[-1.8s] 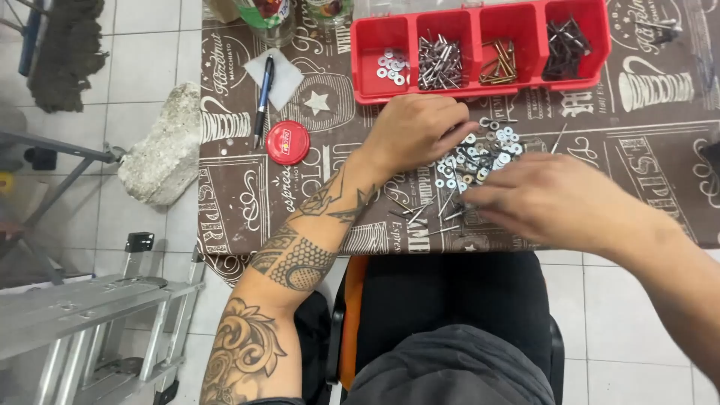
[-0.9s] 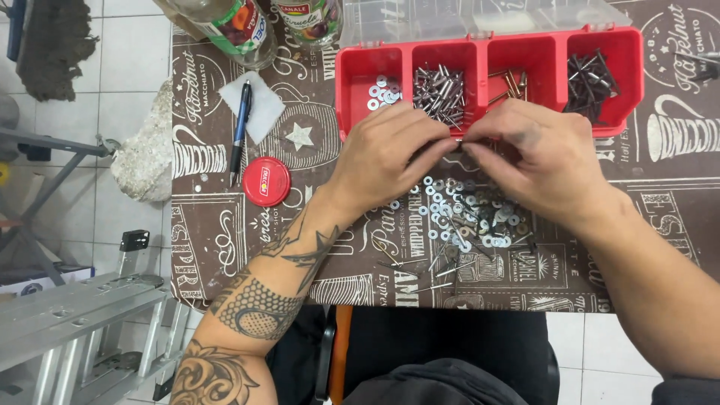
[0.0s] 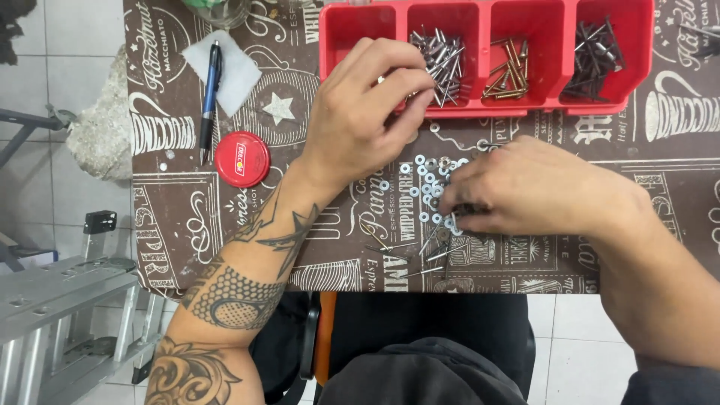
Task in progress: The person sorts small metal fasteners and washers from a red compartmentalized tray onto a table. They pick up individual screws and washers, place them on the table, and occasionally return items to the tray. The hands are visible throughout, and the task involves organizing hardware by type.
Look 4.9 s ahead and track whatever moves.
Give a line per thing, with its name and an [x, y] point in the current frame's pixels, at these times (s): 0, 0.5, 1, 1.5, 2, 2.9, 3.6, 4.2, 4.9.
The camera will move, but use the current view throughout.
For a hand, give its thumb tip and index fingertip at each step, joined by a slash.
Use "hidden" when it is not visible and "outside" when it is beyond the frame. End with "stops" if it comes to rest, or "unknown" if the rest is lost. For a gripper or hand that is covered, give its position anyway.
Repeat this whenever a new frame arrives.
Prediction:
silver nail: hidden [451, 126] [455, 107] hidden hidden hidden hidden hidden hidden
small black screw: hidden hidden hidden hidden hidden hidden [456, 134] [458, 129] outside
left hand: [431, 86]/[425, 86] [451, 141]/[444, 132] [446, 114]/[443, 111] [438, 95]/[398, 101] [444, 116]/[410, 122] [438, 118]/[412, 125] [449, 136]/[455, 129] [448, 130]/[458, 122] [448, 130]/[448, 124]
right hand: [460, 231]/[450, 211] [452, 147]/[459, 133] [476, 107]/[470, 101] [457, 167]/[444, 152] [461, 191]/[461, 162] [446, 193]/[445, 182] [461, 140]/[457, 129] [463, 134]/[460, 114] outside

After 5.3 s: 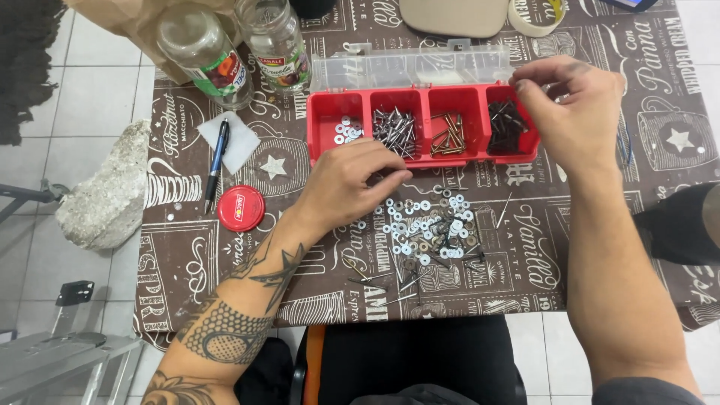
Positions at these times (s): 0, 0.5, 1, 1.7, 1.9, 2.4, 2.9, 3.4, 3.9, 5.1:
left hand: [407, 177]/[407, 173] [407, 177]/[402, 177] [402, 171]/[391, 173] [401, 175]/[395, 173] [402, 177]/[396, 174] [401, 172]/[397, 169] [403, 172]/[392, 172] [404, 178]/[398, 175] [390, 152]/[389, 153] [372, 143]/[365, 162]
right hand: [525, 83]/[514, 78] [428, 198]/[430, 188] [394, 242]/[402, 234] [409, 246]/[410, 244] [404, 253]/[408, 252] [405, 243]/[413, 238] [396, 263]/[383, 258] [421, 201]/[417, 195] [429, 165]/[433, 149] [437, 182]/[430, 174]

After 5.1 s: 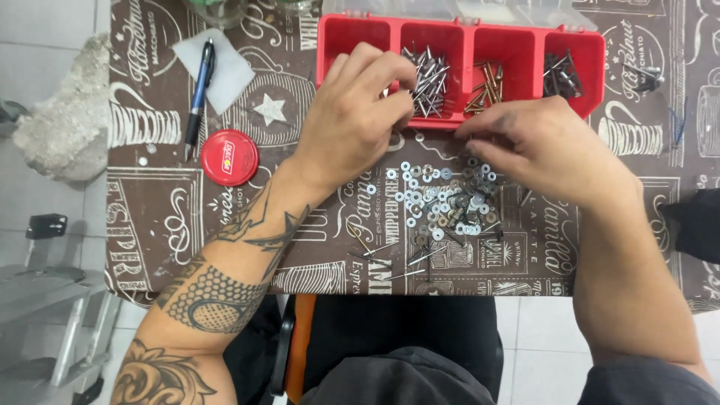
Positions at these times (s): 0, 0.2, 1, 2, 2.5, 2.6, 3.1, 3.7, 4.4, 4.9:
long silver nail: [525, 197] hidden hidden [539, 188] [506, 197] [507, 201] [448, 149] hidden hidden hidden
left hand: [403, 91]/[391, 115] [401, 99]/[391, 123] [443, 142]/[425, 139] [435, 101]/[413, 94] [433, 107]/[416, 105] [433, 109]/[421, 107] [456, 155]/[445, 141] [420, 94]/[403, 97] [432, 115]/[401, 126] [430, 119]/[400, 138]
right hand: [471, 148]/[462, 136] [472, 144]/[465, 128] [465, 166]/[473, 161] [550, 187]/[540, 179] [523, 179]/[510, 177] [509, 190]/[504, 179] [460, 157]/[454, 145] [478, 118]/[474, 100] [428, 182]/[425, 158] [414, 194]/[421, 186]

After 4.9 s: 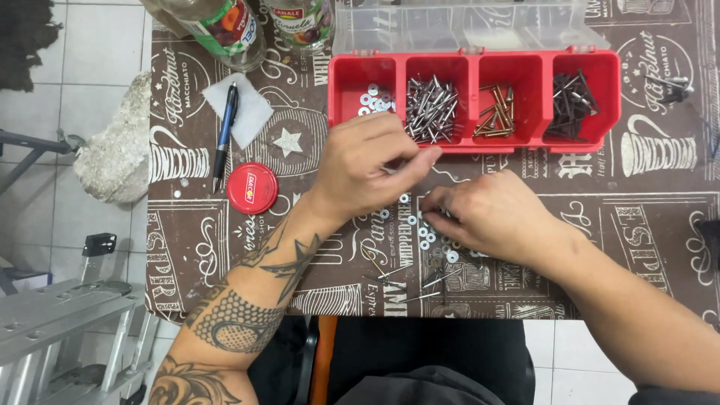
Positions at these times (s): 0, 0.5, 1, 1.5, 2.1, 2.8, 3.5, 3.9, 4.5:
small metal washer: hidden hidden hidden hidden [451, 168] [453, 166] [379, 124] hidden hidden
left hand: [436, 154]/[409, 171] [426, 136]/[384, 174] [432, 149]/[391, 179] [441, 151]/[399, 182] [447, 170]/[456, 161] [447, 176]/[456, 174] [404, 114]/[404, 117] [416, 129]/[420, 122] [434, 157]/[443, 151]
right hand: [428, 221]/[435, 212] [418, 244]/[417, 215] [442, 255]/[429, 240] [445, 247]/[445, 243] [452, 173]/[451, 163] [457, 162]/[460, 151] [463, 167]/[460, 145] [438, 179]/[438, 163] [474, 154]/[467, 148]

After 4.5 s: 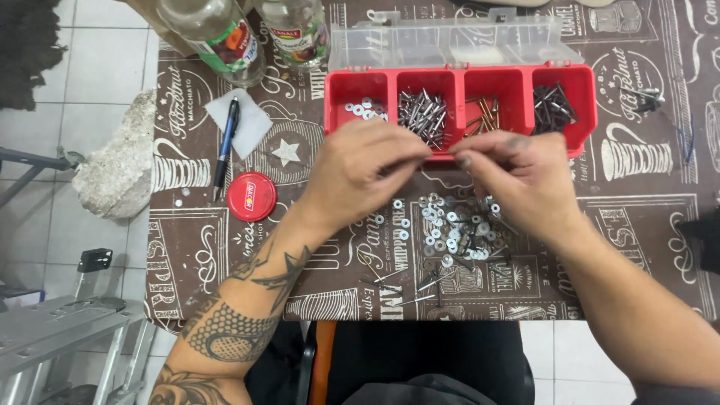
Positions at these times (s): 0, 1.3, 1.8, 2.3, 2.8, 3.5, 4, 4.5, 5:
left hand: [422, 162]/[431, 156] [427, 182]/[434, 176] [432, 179]/[440, 171] [376, 107]/[381, 97] [423, 165]/[432, 158] [434, 192]/[445, 183] [358, 101]/[354, 92] [384, 123]/[378, 127] [392, 127]/[385, 133]
right hand: [460, 159]/[454, 154] [481, 179]/[474, 171] [443, 172]/[434, 171] [432, 224]/[446, 204] [429, 229]/[437, 217] [448, 186]/[449, 181] [432, 194]/[429, 182] [413, 238]/[373, 237] [426, 234]/[419, 227]

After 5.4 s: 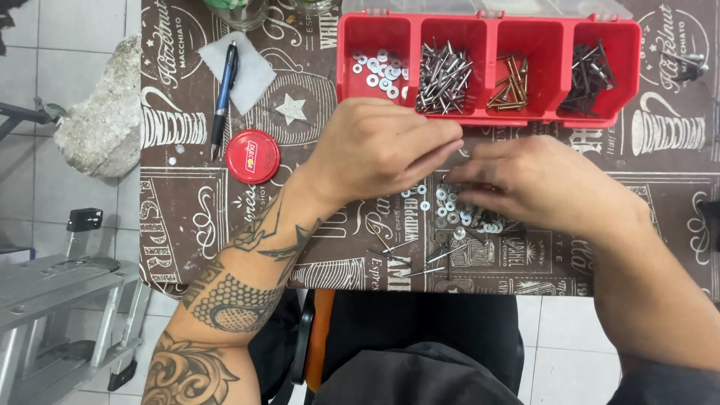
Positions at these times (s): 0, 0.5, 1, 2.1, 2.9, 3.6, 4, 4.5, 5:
left hand: [459, 143]/[457, 141] [452, 139]/[457, 131] [453, 153]/[461, 147] [399, 69]/[406, 58] [451, 131]/[453, 125] [463, 201]/[458, 190] [461, 186]/[465, 175] [475, 161]/[481, 149] [468, 146]/[472, 139]
right hand: [464, 205]/[451, 177] [450, 210]/[445, 197] [445, 200]/[446, 187] [457, 214]/[460, 201] [475, 183]/[476, 181] [500, 168]/[504, 164] [525, 198]/[532, 199] [483, 175]/[500, 181] [473, 173]/[492, 179]

